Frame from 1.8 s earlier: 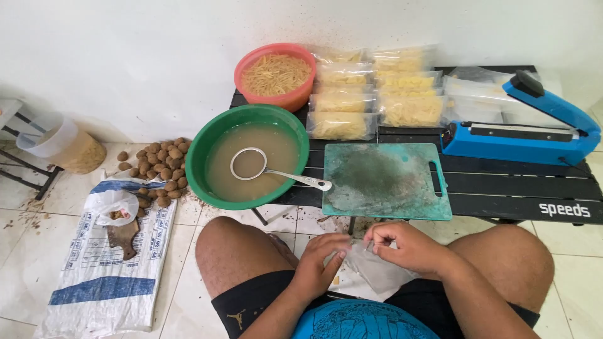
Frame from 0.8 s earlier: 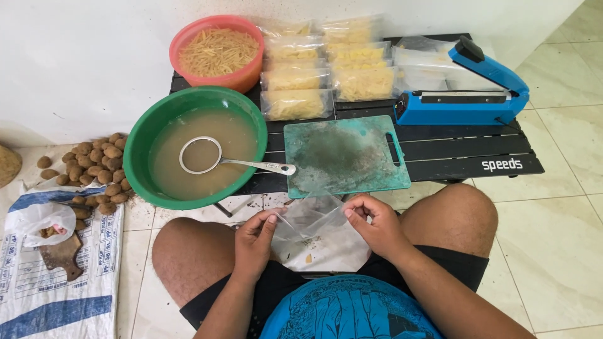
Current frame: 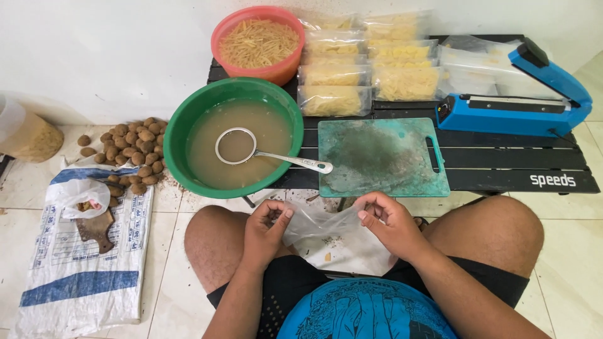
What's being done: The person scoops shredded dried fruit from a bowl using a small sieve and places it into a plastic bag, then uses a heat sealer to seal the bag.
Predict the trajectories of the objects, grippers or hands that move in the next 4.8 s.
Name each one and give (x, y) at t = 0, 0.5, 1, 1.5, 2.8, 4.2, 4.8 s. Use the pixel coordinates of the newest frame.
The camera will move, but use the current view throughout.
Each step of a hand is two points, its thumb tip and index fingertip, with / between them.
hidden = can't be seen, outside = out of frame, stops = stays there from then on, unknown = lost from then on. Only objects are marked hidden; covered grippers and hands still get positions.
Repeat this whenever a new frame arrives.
clear plastic bag: (320, 224) (325, 215) (326, 219) (324, 219) (318, 224) (309, 229) (312, 220)
left hand: (294, 212)/(291, 212) (300, 212)/(296, 212) (305, 216)/(302, 216) (299, 211)/(295, 211) (298, 213)/(300, 211) (299, 215)/(302, 214) (302, 218)/(304, 215)
right hand: (360, 214)/(355, 204) (356, 204)/(359, 207) (354, 208)/(362, 215) (359, 204)/(354, 210) (338, 211)/(340, 211) (322, 234)/(323, 232) (329, 236)/(334, 229)

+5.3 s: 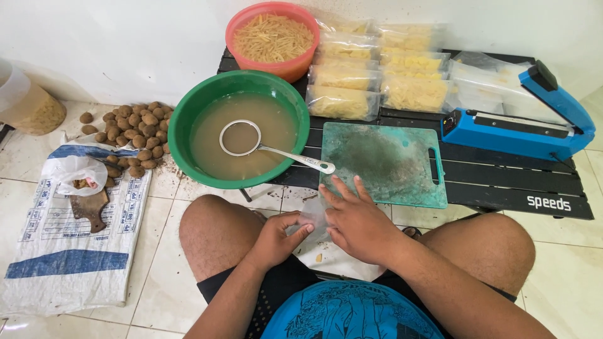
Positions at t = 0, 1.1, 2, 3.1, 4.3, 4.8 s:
clear plastic bag: (316, 217) (331, 207) stops
small metal sieve: (261, 147) (262, 149) (242, 102) (257, 153) (285, 110) (248, 159)
left hand: (312, 228)/(312, 230) (306, 222)/(304, 226) stops
right hand: (331, 232)/(336, 224) (314, 160)/(325, 149) (288, 112)/(280, 110) (309, 136)/(310, 147) (326, 111)/(332, 115) (294, 149)/(289, 154)

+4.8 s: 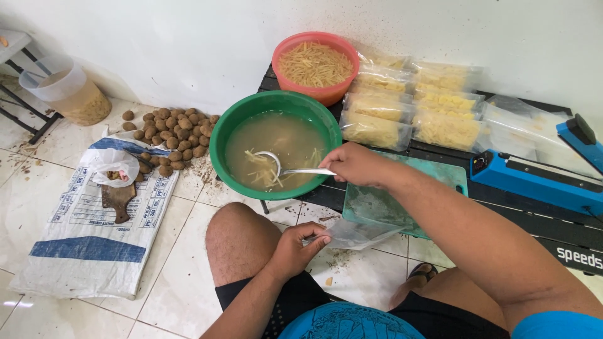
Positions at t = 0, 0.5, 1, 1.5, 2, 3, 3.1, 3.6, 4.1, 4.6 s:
small metal sieve: (284, 171) (279, 169) (323, 125) (304, 170) (272, 167) (298, 130) (287, 134) (267, 167) (286, 147) (299, 142)
scoop of yellow shredded strips: (263, 169) (256, 165) (304, 124) (282, 167) (248, 161) (284, 125) (270, 129) (247, 162) (266, 141) (281, 131)
right hand: (330, 167)/(323, 171) (334, 166)/(326, 168) (366, 131)/(363, 134) (353, 163)/(349, 169) (323, 161)/(316, 165) (331, 142)/(325, 141) (321, 146)/(312, 144) (317, 171)/(304, 169) (337, 157)/(323, 154) (335, 163)/(326, 156)

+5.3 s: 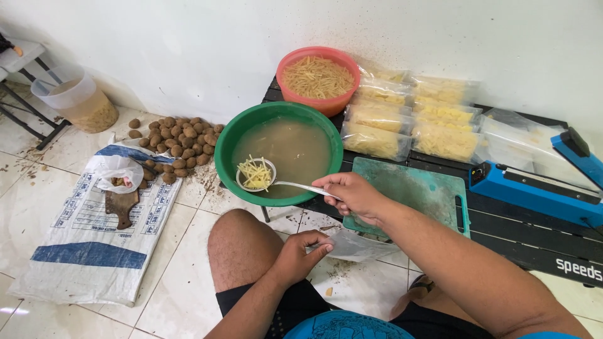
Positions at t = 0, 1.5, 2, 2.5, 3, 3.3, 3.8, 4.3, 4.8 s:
small metal sieve: (276, 183) (318, 163) (321, 165) (322, 167) (321, 170) (322, 171) stops
scoop of yellow shredded strips: (254, 174) (299, 147) (303, 151) (302, 154) (300, 157) (303, 156) stops
right hand: (328, 188)/(314, 187) (371, 196)/(360, 189) (373, 198)/(360, 191) (374, 199)/(361, 193) (376, 202)/(363, 196) (376, 203)/(363, 197) (375, 203)/(361, 196) (377, 203)/(364, 196) (377, 206)/(365, 199)

